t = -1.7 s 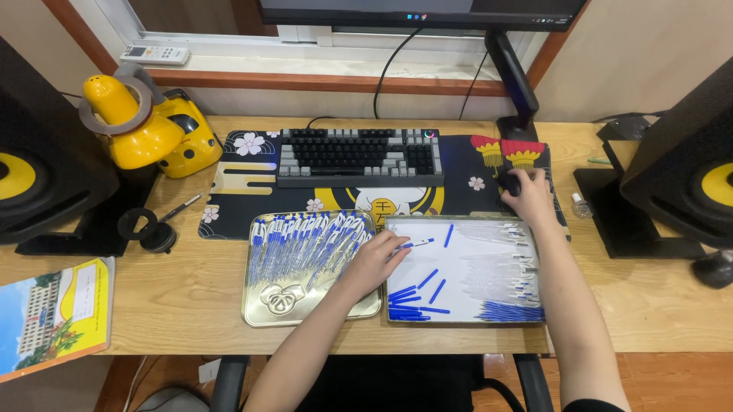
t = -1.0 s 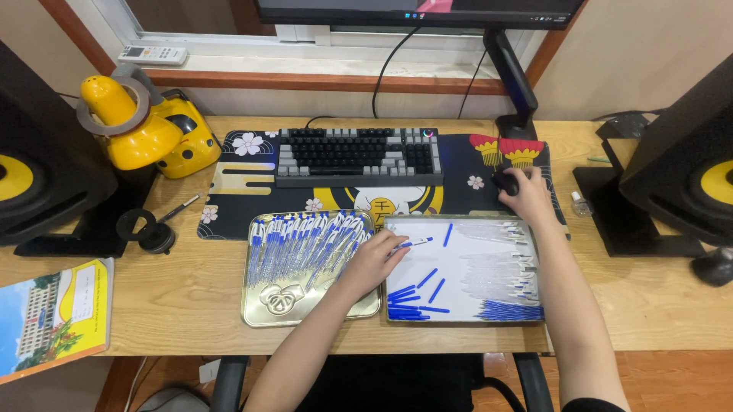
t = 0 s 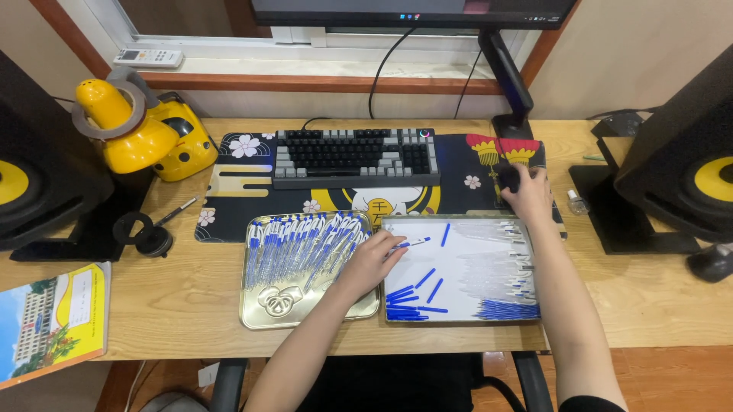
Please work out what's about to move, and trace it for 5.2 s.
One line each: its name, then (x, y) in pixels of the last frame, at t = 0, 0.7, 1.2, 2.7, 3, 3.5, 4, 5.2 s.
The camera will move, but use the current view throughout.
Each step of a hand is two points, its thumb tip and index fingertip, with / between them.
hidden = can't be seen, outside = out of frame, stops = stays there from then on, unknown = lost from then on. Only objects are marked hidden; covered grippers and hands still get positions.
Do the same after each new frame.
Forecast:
black computer mouse: (508, 179) (520, 178) (531, 191) stops
clear pen with white clip: (408, 244) (411, 245) (424, 263) (359, 274) hidden hidden hidden hidden
clear pen with white clip: hidden hidden hidden hidden hidden (411, 260) (367, 224) (382, 232)
left hand: (405, 251)/(407, 240) (408, 251)/(410, 240) (429, 268)/(434, 260) (320, 240)/(311, 244) (406, 252)/(395, 260) (420, 254)/(413, 275) (370, 223)/(369, 212) (390, 231)/(386, 226)
right hand: (508, 190)/(515, 168) (517, 189)/(524, 167) (449, 250)/(442, 223) (481, 268)/(473, 267) (481, 290)/(475, 274) (441, 276)/(435, 271) (419, 304)/(414, 291) (456, 284)/(451, 280)

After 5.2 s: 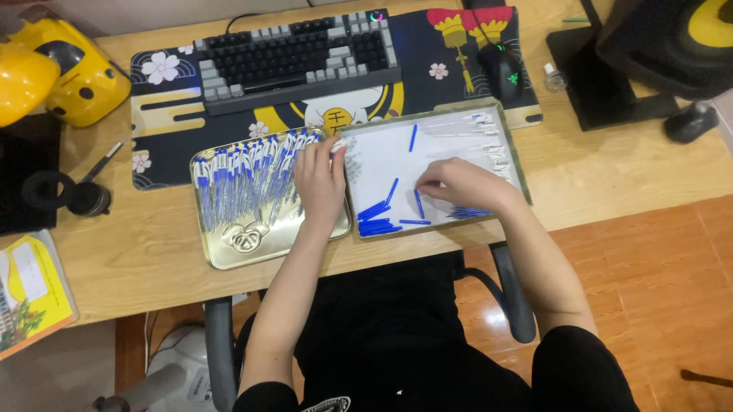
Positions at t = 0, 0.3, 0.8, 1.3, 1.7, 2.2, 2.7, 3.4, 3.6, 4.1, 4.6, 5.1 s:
clear pen with white clip: (334, 150) (332, 149) (337, 151) (351, 156) (358, 162) (357, 162) stops
thin blue ink refill: hidden hidden hidden hidden hidden hidden hidden hidden hidden (463, 163) (410, 132) (396, 138)
left hand: (343, 147)/(337, 142) (342, 151)/(335, 143) (345, 153)/(339, 147) (359, 160)/(355, 152) (370, 169)/(363, 162) (367, 166)/(360, 160) (374, 165)/(364, 161) (372, 165)/(364, 159) (372, 165)/(363, 160) (369, 167)/(361, 162) stops
right hand: (422, 193)/(417, 190) (357, 173)/(349, 165) (365, 164)/(361, 156) (374, 151)/(368, 144) (372, 158)/(370, 149) (374, 161)/(371, 155) (478, 212)/(477, 207) (482, 202)/(480, 199) (481, 203)/(477, 199) (461, 159)/(451, 154) (400, 139)/(402, 125) (380, 149)/(383, 141)

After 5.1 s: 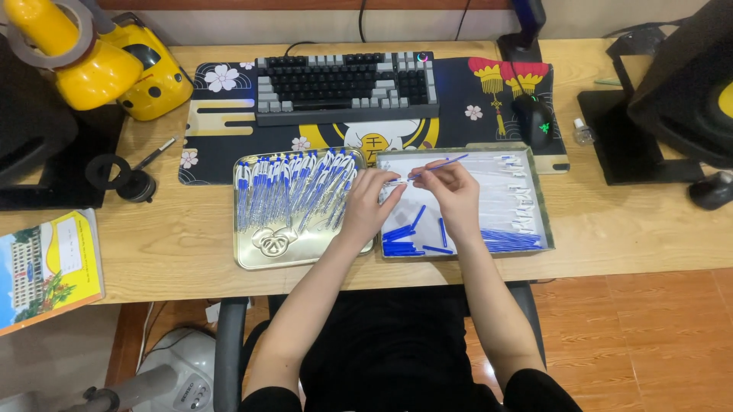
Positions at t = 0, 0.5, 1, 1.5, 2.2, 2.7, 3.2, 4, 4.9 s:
clear pen with white clip: (393, 183) (392, 184) (392, 183) (392, 183) (396, 181) (402, 185) (397, 199) (396, 214) (391, 224)
blue plastic pen tube: (445, 170) (443, 172) (433, 174) (424, 173) (425, 171) (425, 184) (418, 193) hidden hidden
left hand: (404, 188)/(398, 179) (403, 187)/(399, 180) (404, 187)/(398, 179) (402, 186)/(397, 178) (403, 185)/(399, 177) (408, 189)/(404, 180) (392, 203)/(393, 192) (391, 218)/(394, 209) (389, 231)/(388, 222)
right hand: (423, 172)/(426, 166) (448, 176)/(443, 171) (440, 180)/(435, 174) (423, 176)/(424, 166) (424, 174)/(424, 164) (419, 188)/(417, 176) (441, 207)/(433, 188) (470, 209)/(459, 189) (467, 226)/(460, 186)

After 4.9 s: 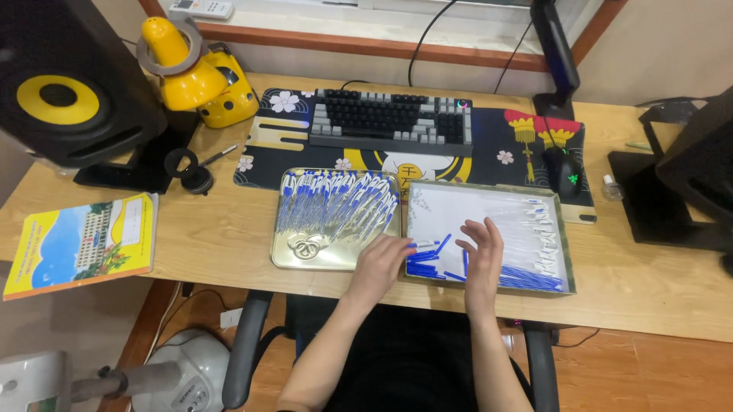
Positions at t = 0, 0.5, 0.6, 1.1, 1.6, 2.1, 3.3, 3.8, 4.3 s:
clear pen with white clip: (417, 245) (380, 238) (380, 238) hidden hidden hidden hidden hidden hidden
clear pen with white clip: hidden hidden hidden hidden (451, 210) (412, 194) (420, 202) (420, 196) (422, 221)
left hand: (414, 252)/(415, 243) (388, 193)/(382, 179) (412, 194)/(413, 191) (415, 204)/(421, 201) (423, 208)/(424, 213) (419, 198)/(422, 208) (422, 208)/(424, 203) (417, 204)/(419, 196) (422, 228)/(426, 218)
right hand: (489, 254)/(486, 219) (465, 237)/(458, 232) (469, 236)/(463, 229) (514, 233)/(513, 229) (461, 216)/(459, 205) (424, 231)/(419, 223) (422, 209)/(424, 207) (435, 204)/(432, 196) (467, 211)/(466, 205)

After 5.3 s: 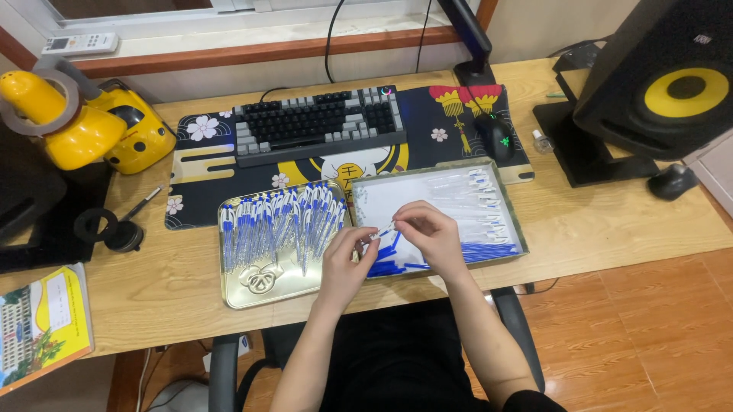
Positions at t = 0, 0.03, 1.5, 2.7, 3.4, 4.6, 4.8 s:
blue plastic pen tube: (424, 250) (424, 250) (424, 250) (424, 250) (416, 243) (410, 227) (412, 224)
right hand: (395, 223)/(395, 218) (395, 224)/(394, 218) (437, 202)/(436, 195) (402, 224)/(396, 180) (421, 250)/(412, 236) (403, 231)/(398, 227) (408, 227)/(399, 222)

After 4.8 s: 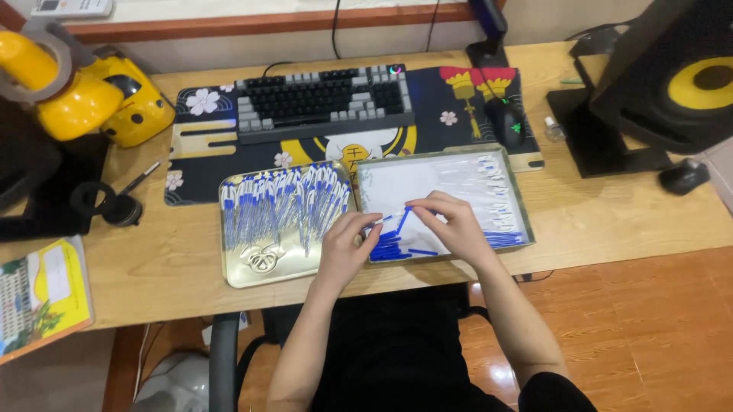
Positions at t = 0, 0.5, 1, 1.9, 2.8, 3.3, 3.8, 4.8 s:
blue plastic pen tube: (419, 207) (413, 209) (407, 210) (419, 214) hidden hidden hidden (415, 227)

